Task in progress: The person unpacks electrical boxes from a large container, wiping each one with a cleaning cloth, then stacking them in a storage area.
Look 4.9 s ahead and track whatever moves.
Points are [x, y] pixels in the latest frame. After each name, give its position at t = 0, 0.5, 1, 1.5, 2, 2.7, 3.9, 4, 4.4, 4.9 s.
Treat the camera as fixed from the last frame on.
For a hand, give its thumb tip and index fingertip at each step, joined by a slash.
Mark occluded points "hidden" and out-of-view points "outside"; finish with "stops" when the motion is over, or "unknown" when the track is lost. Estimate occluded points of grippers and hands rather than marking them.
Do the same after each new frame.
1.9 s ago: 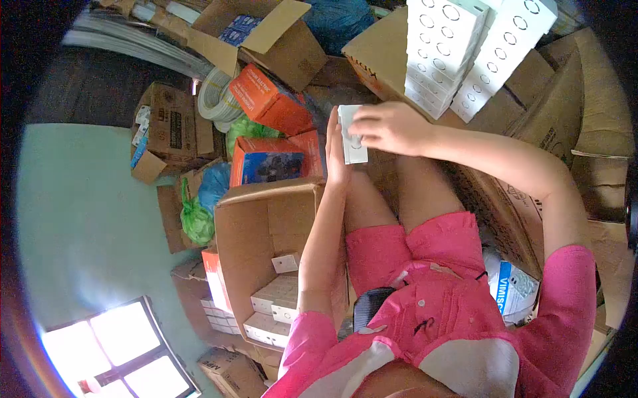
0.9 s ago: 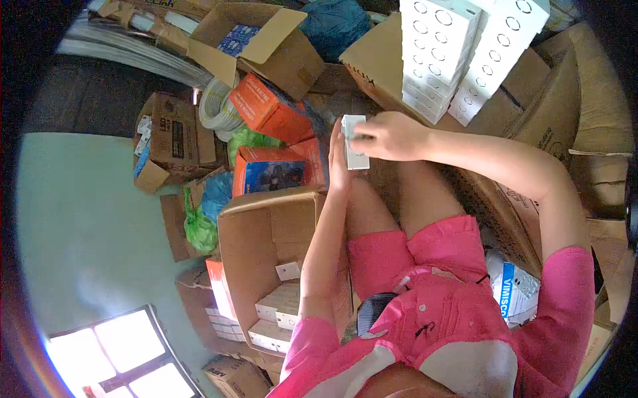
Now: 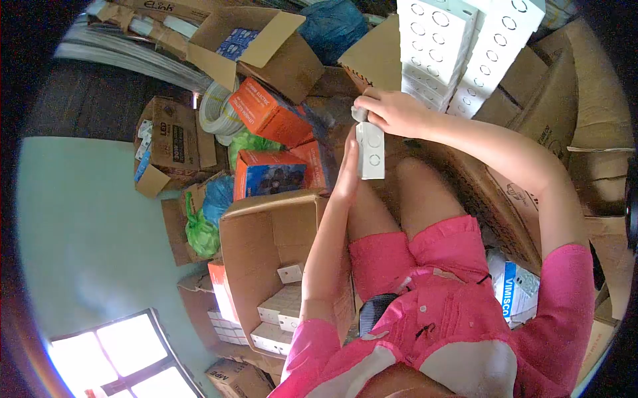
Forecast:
white plastic electrical box: [371, 151] [349, 143] [367, 148] [372, 147] [372, 147] [363, 144] [362, 134] [365, 134] [356, 130] [354, 129]
grey cleaning cloth: [360, 113] [349, 136] [361, 141] [360, 126] [358, 125] [356, 128] [355, 131] [358, 114] [354, 133] [355, 132]
left hand: [354, 137]/[361, 127] [366, 152]/[338, 137] [378, 160]/[356, 137] [385, 160]/[362, 136] [381, 157]/[357, 134] [370, 162]/[364, 134] [378, 156]/[345, 122] [379, 157]/[351, 123] [376, 154]/[344, 124] [373, 155]/[340, 125]
right hand: [371, 116]/[361, 107] [369, 142]/[356, 139] [369, 142]/[356, 134] [369, 128]/[356, 120] [367, 124]/[356, 118] [365, 129]/[354, 120] [366, 133]/[354, 124] [367, 122]/[357, 112] [364, 138]/[352, 129] [364, 139]/[353, 130]

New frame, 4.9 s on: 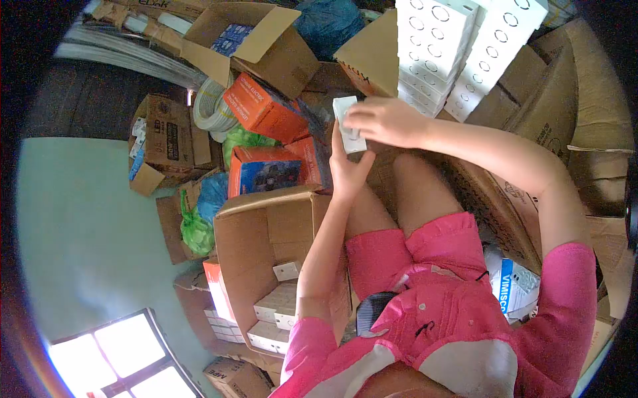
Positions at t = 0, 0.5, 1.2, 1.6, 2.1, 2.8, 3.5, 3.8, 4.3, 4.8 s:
white plastic electrical box: [350, 124] [355, 127] [366, 127] [342, 122] [354, 114] [360, 107] [365, 126] [369, 130] [368, 131] [362, 126]
grey cleaning cloth: [351, 127] [351, 117] [372, 91] [373, 127] [370, 144] [317, 136] [356, 141] [368, 146] [376, 148] [379, 149]
left hand: [370, 151]/[336, 120] [371, 152]/[342, 118] [372, 159]/[359, 122] [356, 145]/[329, 119] [332, 134]/[323, 118] [315, 133]/[307, 123] [345, 152]/[349, 130] [361, 156]/[362, 136] [359, 155]/[365, 139] [371, 155]/[374, 134]
right hand: [361, 135]/[349, 126] [361, 125]/[350, 116] [370, 88]/[366, 82] [365, 114]/[360, 117] [357, 99]/[350, 110] [351, 83]/[339, 99] [346, 106]/[353, 124] [350, 116]/[355, 126] [351, 115]/[358, 130] [354, 108]/[354, 113]

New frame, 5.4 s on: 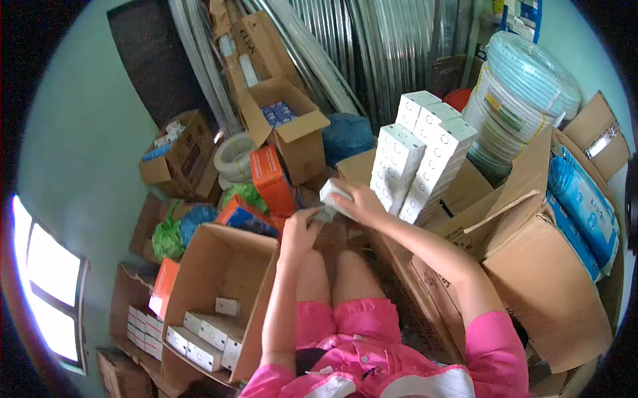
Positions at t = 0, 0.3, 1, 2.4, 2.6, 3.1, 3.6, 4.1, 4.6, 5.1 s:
white plastic electrical box: [338, 198] [343, 195] [349, 198] [352, 192] [352, 189] [343, 203] [333, 195] [334, 213] [372, 110] [391, 126]
grey cleaning cloth: [324, 213] [351, 209] [354, 211] [346, 195] [332, 191] [336, 204] [330, 218] [323, 229] [253, 253] [257, 254]
left hand: [318, 222]/[319, 210] [346, 213]/[349, 206] [343, 217]/[350, 210] [338, 192]/[344, 187] [328, 194]/[332, 188] [333, 207]/[331, 198] [313, 229]/[314, 224] [304, 222]/[306, 220] [255, 238]/[258, 239] [253, 240]/[257, 236]
right hand: [334, 196]/[335, 181] [350, 173]/[342, 191] [358, 174]/[340, 190] [357, 176]/[346, 188] [361, 172]/[344, 184] [343, 181]/[338, 196] [328, 184]/[327, 167] [324, 198]/[324, 189] [355, 122]/[371, 90] [379, 135]/[391, 112]

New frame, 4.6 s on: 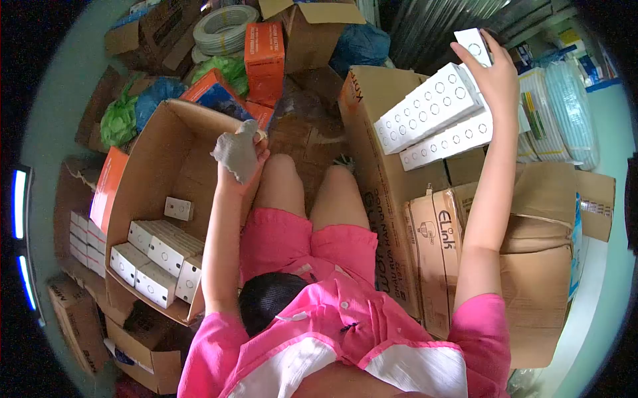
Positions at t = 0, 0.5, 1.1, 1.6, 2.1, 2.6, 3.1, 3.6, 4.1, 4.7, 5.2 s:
white plastic electrical box: [474, 49] [461, 68] [462, 72] [473, 79] stops
grey cleaning cloth: [237, 151] [242, 153] [240, 153] [319, 132] [368, 149] [371, 133] [392, 120] [390, 134] [384, 154] [366, 147] [345, 117]
white plastic electrical box: [178, 208] [178, 208] [178, 208] [178, 208] [178, 208] [185, 169] [326, 79] [342, 153] [347, 146] [346, 127] [335, 110]
left hand: [245, 130]/[249, 132] [242, 132]/[249, 128] [239, 133]/[248, 127] [311, 127]/[305, 117] [203, 189]/[190, 188] [174, 153]/[172, 156] [293, 103]/[292, 73] [336, 151]/[334, 150] [331, 140]/[338, 140] [335, 137]/[339, 136] [320, 117]/[326, 117]
right hand: [458, 48]/[484, 31] [449, 70]/[470, 57] [455, 69]/[469, 57] [318, 141]/[318, 129] [371, 153]/[368, 146] [381, 135]/[374, 123] [396, 122]/[394, 111] [383, 134]/[382, 135] [371, 146]/[376, 145] [358, 153]/[353, 137] [355, 123]/[342, 109]

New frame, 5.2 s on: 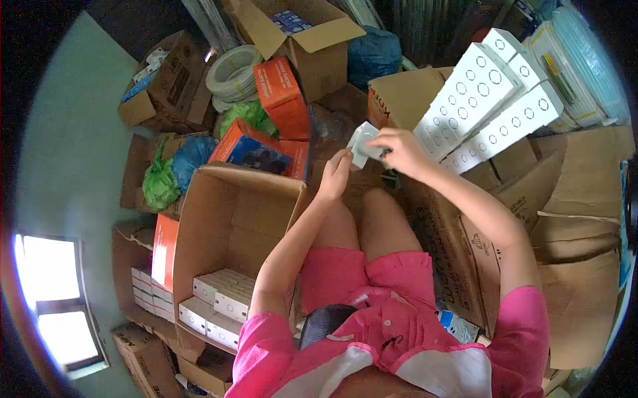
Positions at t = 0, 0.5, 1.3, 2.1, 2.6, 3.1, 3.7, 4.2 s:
grey cleaning cloth: [374, 148] [384, 135] [385, 129] [380, 136] [379, 140] [365, 169] [369, 153] [364, 167]
white plastic electrical box: [362, 144] [361, 140] [369, 143] [364, 140] [361, 138] [358, 132] [365, 139] [359, 136]
right hand: [386, 152]/[369, 141] [390, 143]/[380, 127] [396, 136]/[385, 121] [388, 146]/[379, 132] [387, 149]/[375, 134] [370, 176]/[360, 163] [381, 159]/[365, 144] [377, 172]/[359, 160]

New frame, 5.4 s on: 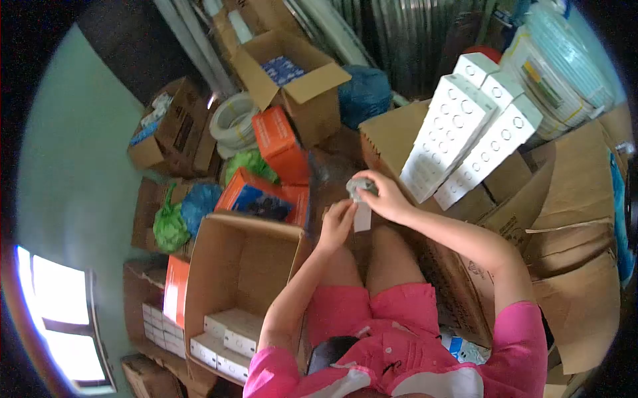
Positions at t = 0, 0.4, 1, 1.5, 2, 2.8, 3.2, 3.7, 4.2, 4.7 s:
grey cleaning cloth: [360, 187] [356, 193] [349, 220] [354, 199] [352, 216] [367, 187] [363, 192] [350, 210] [348, 224] [351, 218]
white plastic electrical box: [362, 211] [344, 205] [347, 212] [348, 207] [341, 205] [357, 209] [357, 214] [350, 201] [344, 197] [343, 195]
left hand: [354, 208]/[353, 205] [328, 193]/[344, 197] [333, 195]/[345, 210] [330, 198]/[338, 216] [320, 191]/[327, 212] [339, 197]/[346, 197] [333, 196]/[345, 197] [326, 201]/[344, 212] [320, 200]/[334, 215] [320, 199]/[330, 214]
right hand: [361, 191]/[356, 178] [361, 198]/[352, 183] [357, 225]/[345, 212] [363, 206]/[354, 191] [359, 218]/[345, 205] [365, 192]/[363, 181] [361, 197]/[357, 186] [355, 216]/[346, 200] [356, 228]/[340, 213] [358, 223]/[344, 210]

